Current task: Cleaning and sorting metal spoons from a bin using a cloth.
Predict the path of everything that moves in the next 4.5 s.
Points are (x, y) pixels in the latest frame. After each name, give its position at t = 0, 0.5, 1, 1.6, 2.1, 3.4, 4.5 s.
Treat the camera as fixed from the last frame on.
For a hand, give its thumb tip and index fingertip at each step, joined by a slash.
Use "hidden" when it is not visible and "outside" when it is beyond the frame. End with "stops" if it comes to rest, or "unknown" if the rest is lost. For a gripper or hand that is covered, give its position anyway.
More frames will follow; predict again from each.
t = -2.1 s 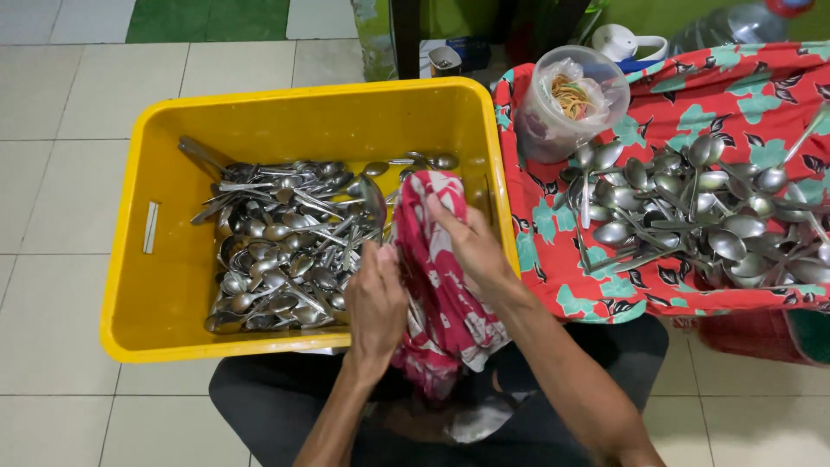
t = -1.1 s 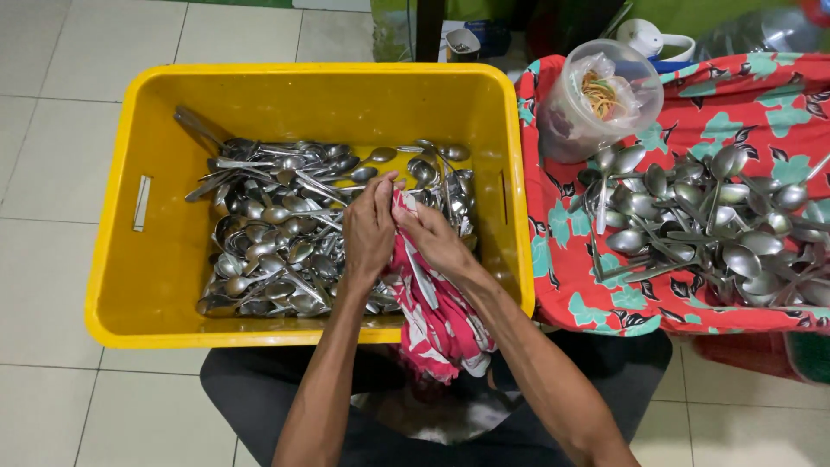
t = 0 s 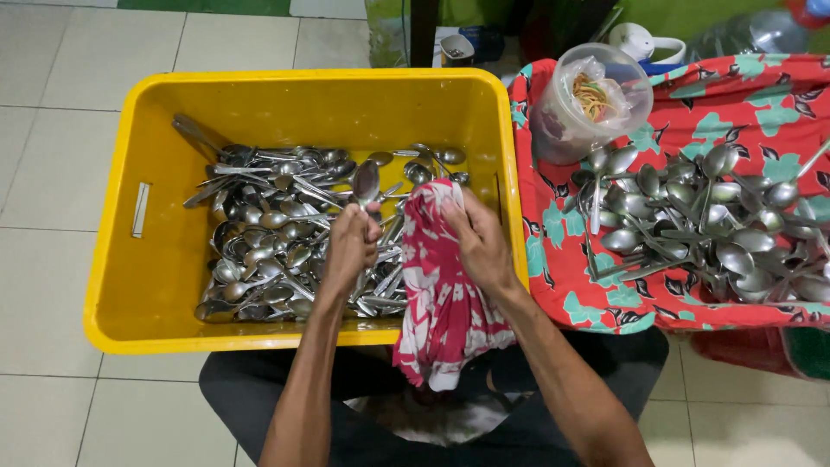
pink and white floral cloth: (441, 292) (434, 299) (439, 311) (434, 325) (430, 333) stops
metal spoon: (364, 197) (387, 223) (399, 205) (386, 250) (307, 194) hidden hidden
left hand: (360, 209)/(380, 204) (380, 250)/(389, 230) (400, 259)/(403, 231) (354, 208)/(378, 198) (239, 162)/(272, 148) (410, 212)/(410, 214) (375, 164)/(375, 168)
right hand: (436, 214)/(423, 214) (420, 200)/(423, 196) (399, 210)/(402, 199) (386, 227)/(389, 219) (369, 284)/(377, 264) (382, 299)/(387, 296) (382, 297)/(397, 294)

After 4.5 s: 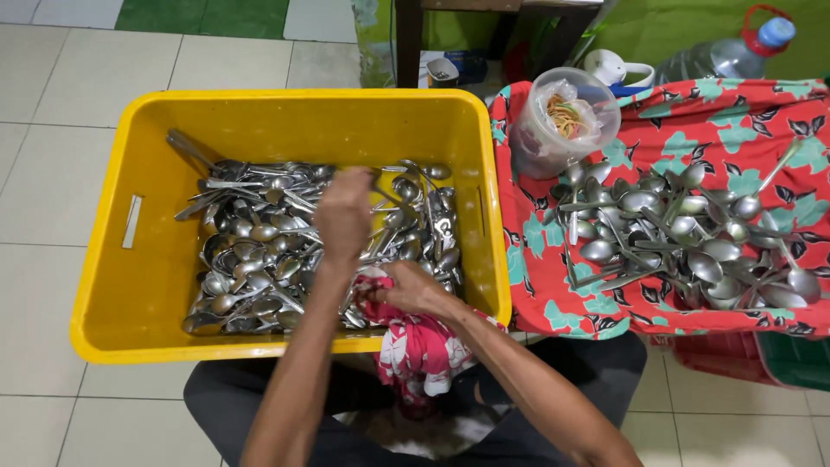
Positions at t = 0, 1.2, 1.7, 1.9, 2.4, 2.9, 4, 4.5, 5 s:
pink and white floral cloth: (418, 344) (416, 313) (413, 307) (408, 305) (414, 316) (413, 319) (424, 302) (423, 318) (423, 314)
metal spoon: (383, 192) (351, 205) (360, 226) (373, 231) (373, 215) (365, 187) (337, 193) (388, 247) (384, 243)
left hand: (365, 180)/(365, 184) (338, 179)/(340, 188) (340, 172)/(342, 176) (362, 182)/(361, 188) (363, 181)/(361, 189) (349, 189)/(357, 197) (332, 223)/(355, 223) (377, 265)/(393, 284) (374, 268)/(395, 279)
right hand: (373, 309)/(387, 307) (385, 244)/(378, 252) (412, 216)/(388, 226) (404, 224)/(391, 223) (383, 247)/(382, 261) (391, 245)/(388, 259) (423, 222)/(414, 209) (400, 224)/(393, 220) (396, 218)/(396, 219)

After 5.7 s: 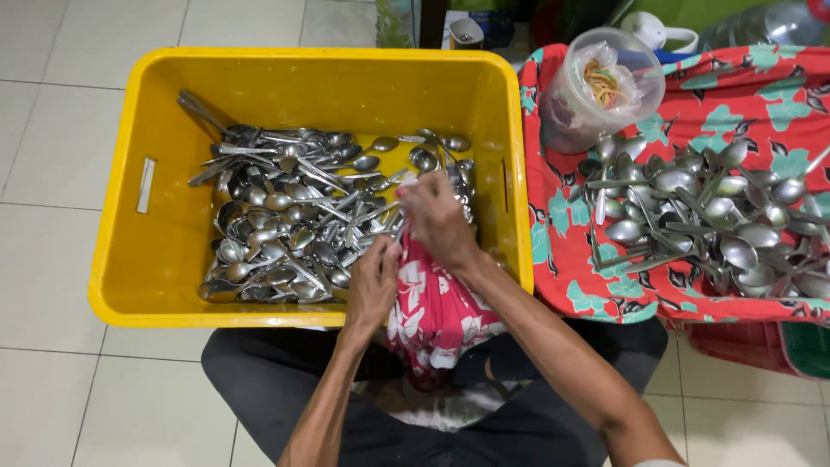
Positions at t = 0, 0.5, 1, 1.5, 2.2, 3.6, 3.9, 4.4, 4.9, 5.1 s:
pink and white floral cloth: (434, 306) (439, 282) (435, 309) (431, 316) (433, 289) (432, 307) (426, 315) (424, 301) (409, 278) (413, 287)
metal spoon: (406, 216) (410, 214) (399, 229) (388, 227) (373, 223) (397, 230) (344, 202) hidden hidden hidden
left hand: (392, 247)/(403, 253) (392, 253)/(401, 245) (384, 198)/(377, 182) (359, 175)/(397, 176) (344, 182)/(348, 173) (390, 246)/(398, 262) (356, 226)/(365, 206) (408, 202)/(394, 188) (353, 237)/(371, 230) (364, 237)/(389, 236)
right hand: (404, 199)/(404, 199) (441, 179)/(436, 176) (402, 209)/(406, 220) (382, 220)/(369, 202) (429, 195)/(419, 198) (401, 210)/(399, 200) (391, 256)/(394, 222) (402, 231)/(405, 232) (430, 205)/(425, 214) (433, 192)/(413, 202)

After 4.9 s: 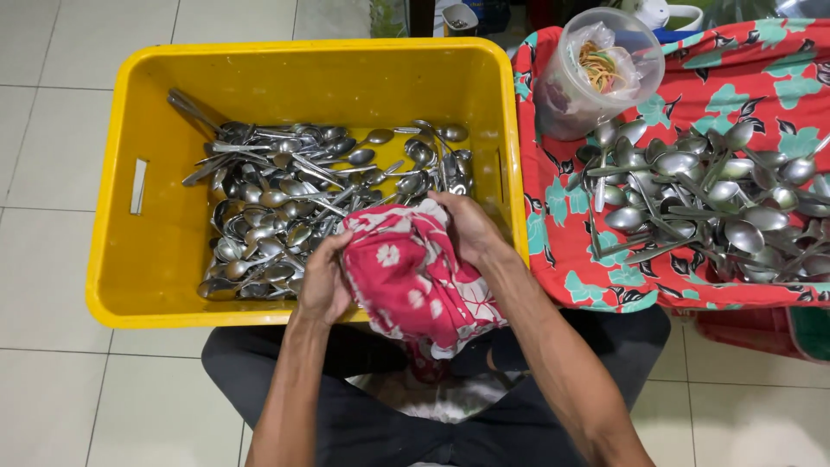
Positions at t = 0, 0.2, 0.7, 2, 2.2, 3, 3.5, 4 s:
pink and white floral cloth: (412, 275) (416, 286) (435, 300) (487, 277) (492, 272) (488, 272) (476, 262) (478, 294)
left hand: (353, 236)/(373, 228) (364, 236)/(390, 234) (403, 281)/(393, 247) (373, 221)/(371, 219) (374, 224)/(371, 223) (355, 182)/(353, 185) (349, 218)/(345, 206) (376, 226)/(386, 239)
right hand: (432, 200)/(427, 209) (433, 188)/(414, 198) (451, 271)/(441, 257) (465, 179)/(463, 197) (466, 177)/(462, 193) (473, 182)/(478, 182) (472, 155)/(474, 133) (428, 186)/(430, 171)

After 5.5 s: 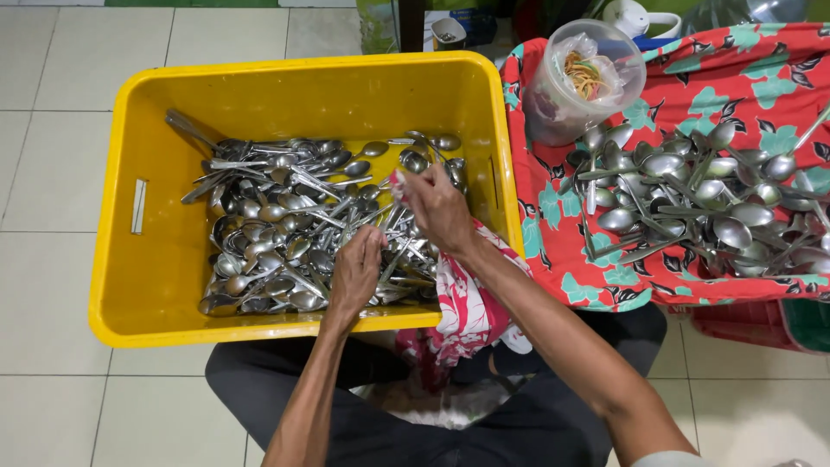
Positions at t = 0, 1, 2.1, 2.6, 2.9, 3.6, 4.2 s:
pink and white floral cloth: (467, 305) (460, 285) (457, 282) (455, 278) (457, 281) (464, 284) (445, 300)
metal spoon: (390, 218) (402, 208) (391, 179) (403, 183) (412, 170) (382, 184) (357, 196)
left hand: (373, 239)/(385, 253) (380, 240)/(400, 243) (373, 238)/(384, 234) (386, 242)/(395, 238) (408, 247)/(415, 239) (434, 244)/(430, 261) (345, 180)/(370, 175)
right hand: (405, 194)/(401, 189) (426, 173)/(431, 166) (432, 189)/(435, 199) (430, 183)/(432, 192) (413, 194)/(413, 192) (433, 181)/(426, 189) (384, 229)/(385, 240)

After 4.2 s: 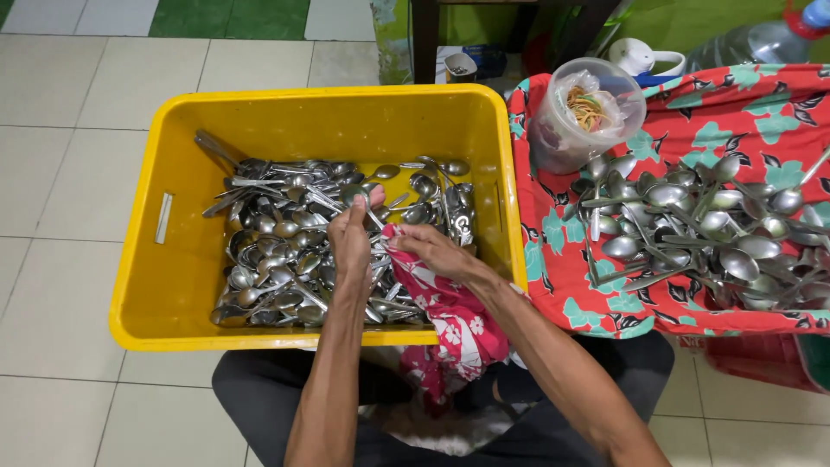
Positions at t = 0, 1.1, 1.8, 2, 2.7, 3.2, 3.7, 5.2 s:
pink and white floral cloth: (451, 318) (468, 321) (468, 324) (457, 304) (466, 330) (469, 331) (448, 307) (459, 314)
metal spoon: (370, 214) (400, 237) (397, 237) (408, 230) (376, 236) (355, 240) (362, 269) (372, 213)
left hand: (359, 198)/(383, 195) (393, 264)/(414, 261) (387, 268)/(398, 256) (403, 262)/(401, 248) (383, 219)/(408, 210) (325, 203)/(352, 192) (324, 213)/(354, 220) (366, 237)/(389, 241)
right hand: (395, 246)/(395, 257) (406, 216)/(403, 209) (420, 203)/(421, 212) (447, 186)/(433, 197) (400, 253)/(404, 273) (382, 271)/(369, 254) (412, 250)/(400, 251) (408, 239)/(409, 222)

